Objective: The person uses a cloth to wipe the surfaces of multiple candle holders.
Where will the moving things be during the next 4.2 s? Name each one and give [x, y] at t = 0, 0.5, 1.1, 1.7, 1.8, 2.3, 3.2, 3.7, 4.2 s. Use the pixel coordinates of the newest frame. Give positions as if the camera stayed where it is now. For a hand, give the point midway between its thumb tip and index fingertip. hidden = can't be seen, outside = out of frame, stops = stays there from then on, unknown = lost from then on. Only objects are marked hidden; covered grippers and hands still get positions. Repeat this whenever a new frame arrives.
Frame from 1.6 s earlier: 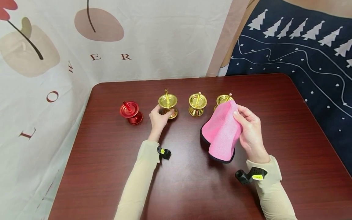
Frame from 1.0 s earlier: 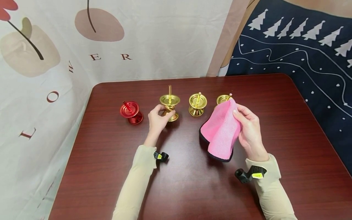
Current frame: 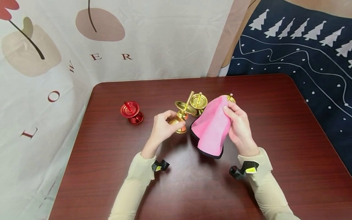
gold candle holder: [183, 114] [191, 118] [194, 115] [196, 115] [197, 116] [199, 115] [197, 117] [195, 116] [196, 113]
left hand: [177, 120] [184, 125] [186, 122] [188, 122] [189, 123] [190, 122] [190, 122] [187, 122] [188, 118]
right hand: [219, 105] [212, 106] [208, 105] [208, 109] [211, 107] [209, 109] [211, 106] [222, 101] [211, 106]

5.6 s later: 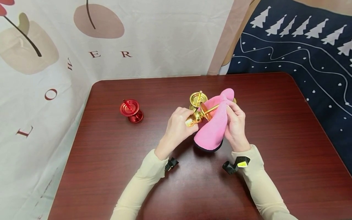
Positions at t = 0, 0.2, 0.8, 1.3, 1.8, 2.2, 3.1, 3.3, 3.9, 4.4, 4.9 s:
pink and black cloth: [213, 123] [217, 120] [225, 126] [217, 117] [213, 124] [205, 121] [219, 115] [219, 112] [215, 127] [217, 120] [215, 121]
gold candle holder: [199, 115] [198, 114] [193, 112] [196, 114] [198, 115] [195, 110] stops
left hand: [191, 120] [189, 119] [183, 117] [188, 119] [190, 119] [189, 116] [186, 116] stops
right hand: [220, 103] [225, 101] [223, 105] [233, 99] [219, 102] [207, 112] [216, 110] [214, 110] [213, 116] [217, 109] [213, 112]

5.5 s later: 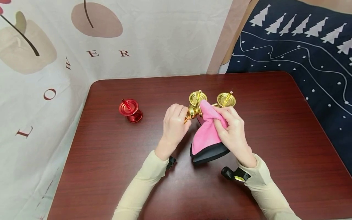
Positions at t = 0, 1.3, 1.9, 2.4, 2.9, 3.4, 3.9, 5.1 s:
pink and black cloth: [208, 134] [214, 131] [202, 135] [202, 134] [205, 134] [203, 131] [204, 125] [201, 121]
gold candle holder: [194, 112] [193, 112] [193, 107] [198, 106] [206, 107] [206, 102] [197, 97] [197, 98]
left hand: [182, 113] [183, 116] [186, 112] [192, 113] [196, 117] [192, 111] [184, 107] [182, 107]
right hand: [210, 114] [208, 118] [202, 117] [202, 115] [207, 113] [207, 113] [207, 114] [203, 111]

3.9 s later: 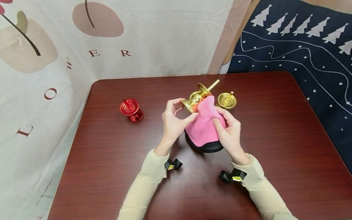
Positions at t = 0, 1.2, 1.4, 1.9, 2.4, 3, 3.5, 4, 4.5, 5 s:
pink and black cloth: [205, 125] [202, 121] [201, 121] [201, 127] [201, 134] [210, 124] [205, 120] [208, 126] [202, 118] [201, 125]
gold candle holder: [197, 97] [198, 98] [197, 98] [201, 100] [200, 101] [194, 104] [197, 104] [197, 104] [196, 104] [194, 99]
right hand: [208, 114] [204, 111] [204, 112] [202, 107] [201, 116] [212, 108] [203, 106] [208, 110] [199, 108] [199, 115]

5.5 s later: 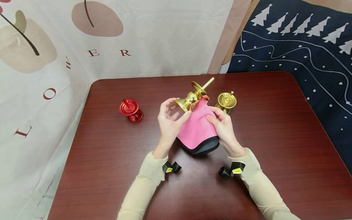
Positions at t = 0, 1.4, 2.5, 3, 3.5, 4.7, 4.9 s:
pink and black cloth: [198, 129] [199, 129] [208, 122] stops
gold candle holder: [193, 97] [188, 107] [169, 104] [167, 103] stops
left hand: [178, 107] [184, 112] [167, 106] [163, 106] stops
right hand: [200, 112] [198, 114] [215, 108] stops

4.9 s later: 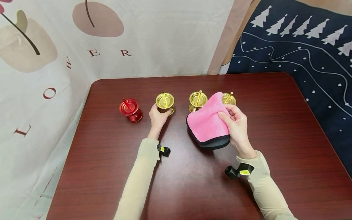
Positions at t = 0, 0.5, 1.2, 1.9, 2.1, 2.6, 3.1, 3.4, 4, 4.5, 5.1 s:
red candle holder: [130, 110] [130, 110] [130, 110] [130, 110] [130, 110] [130, 110] [130, 109] [129, 109] [136, 109] [142, 108] [158, 112]
left hand: [161, 107] [155, 112] [141, 120] [123, 115] [125, 114] [127, 114] [126, 113] [125, 113] [130, 112] [137, 113] [152, 116]

